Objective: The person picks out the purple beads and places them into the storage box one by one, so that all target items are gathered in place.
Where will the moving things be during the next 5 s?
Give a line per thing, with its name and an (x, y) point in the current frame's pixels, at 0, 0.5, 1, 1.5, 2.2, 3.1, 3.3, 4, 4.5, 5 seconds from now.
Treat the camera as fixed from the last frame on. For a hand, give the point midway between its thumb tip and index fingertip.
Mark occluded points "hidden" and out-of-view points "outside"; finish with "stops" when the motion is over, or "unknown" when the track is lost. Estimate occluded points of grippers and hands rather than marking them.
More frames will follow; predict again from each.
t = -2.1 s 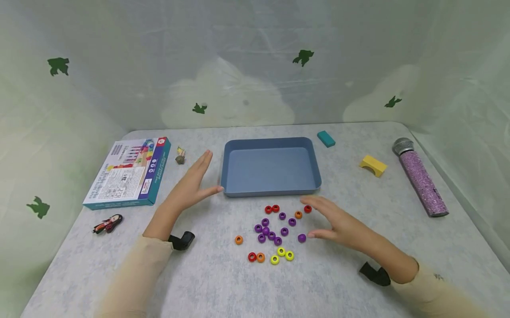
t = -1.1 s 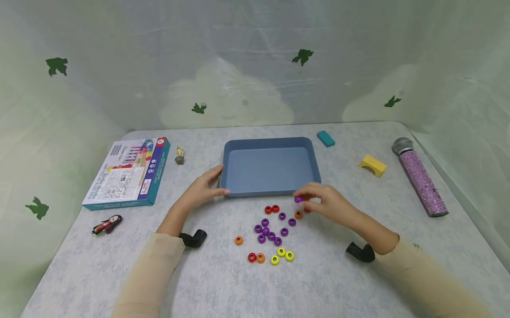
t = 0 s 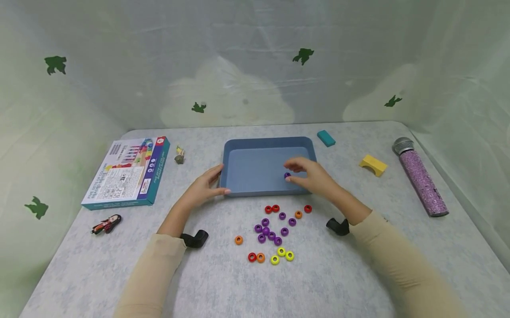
purple bead: (282, 216) (282, 215) (281, 204) (289, 166) stops
purple bead: (292, 222) (292, 222) (292, 222) (292, 222) (292, 222) (291, 221) (287, 208) (291, 175) stops
right hand: (277, 174) (273, 213) (273, 203) (280, 166) (281, 173) (282, 222) (279, 209) (283, 176) (279, 179) (274, 224)

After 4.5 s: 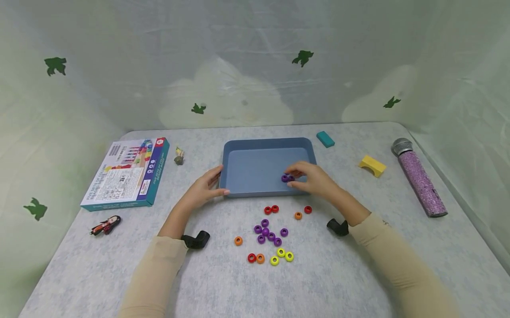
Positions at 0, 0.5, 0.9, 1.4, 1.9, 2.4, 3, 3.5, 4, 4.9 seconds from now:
purple bead: (284, 232) (284, 232) (284, 234) (280, 177) stops
purple bead: (265, 223) (265, 223) (265, 223) (265, 223) (265, 223) (265, 223) (264, 223) (268, 203) (288, 171) (289, 175)
right hand: (279, 180) (274, 224) (275, 234) (272, 179) (269, 175) (264, 180) (256, 224) (261, 203) (279, 170) (269, 201)

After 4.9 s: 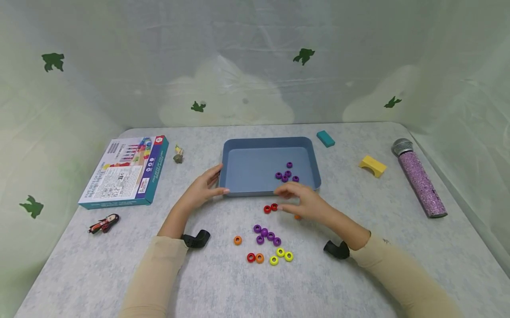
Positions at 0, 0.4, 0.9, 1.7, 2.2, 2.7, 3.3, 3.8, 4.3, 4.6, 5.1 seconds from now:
purple bead: (277, 241) (277, 241) (276, 230) (284, 170) stops
purple bead: (271, 236) (271, 236) (271, 236) (271, 236) (271, 236) (271, 236) (268, 234) (283, 170) (289, 166) (290, 170) (292, 171)
right hand: (269, 201) (268, 238) (268, 230) (276, 170) (274, 169) (262, 220) (259, 235) (275, 172) (281, 168) (280, 168) (258, 206)

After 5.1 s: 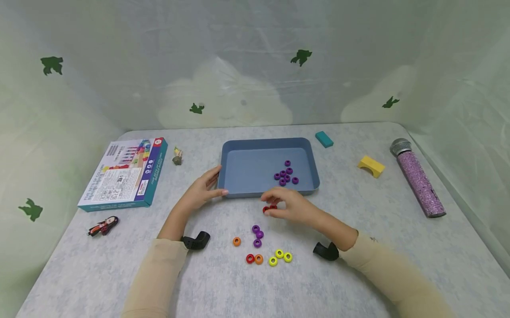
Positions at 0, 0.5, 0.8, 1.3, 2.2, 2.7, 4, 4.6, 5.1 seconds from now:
purple bead: (260, 234) (259, 234) (260, 214) (274, 168) stops
purple bead: (255, 229) (255, 229) (255, 229) (255, 229) (255, 229) (253, 231) (272, 177) stops
right hand: (256, 207) (250, 236) (252, 215) (265, 169) (258, 183) (242, 229) (261, 177) (252, 212) (248, 246)

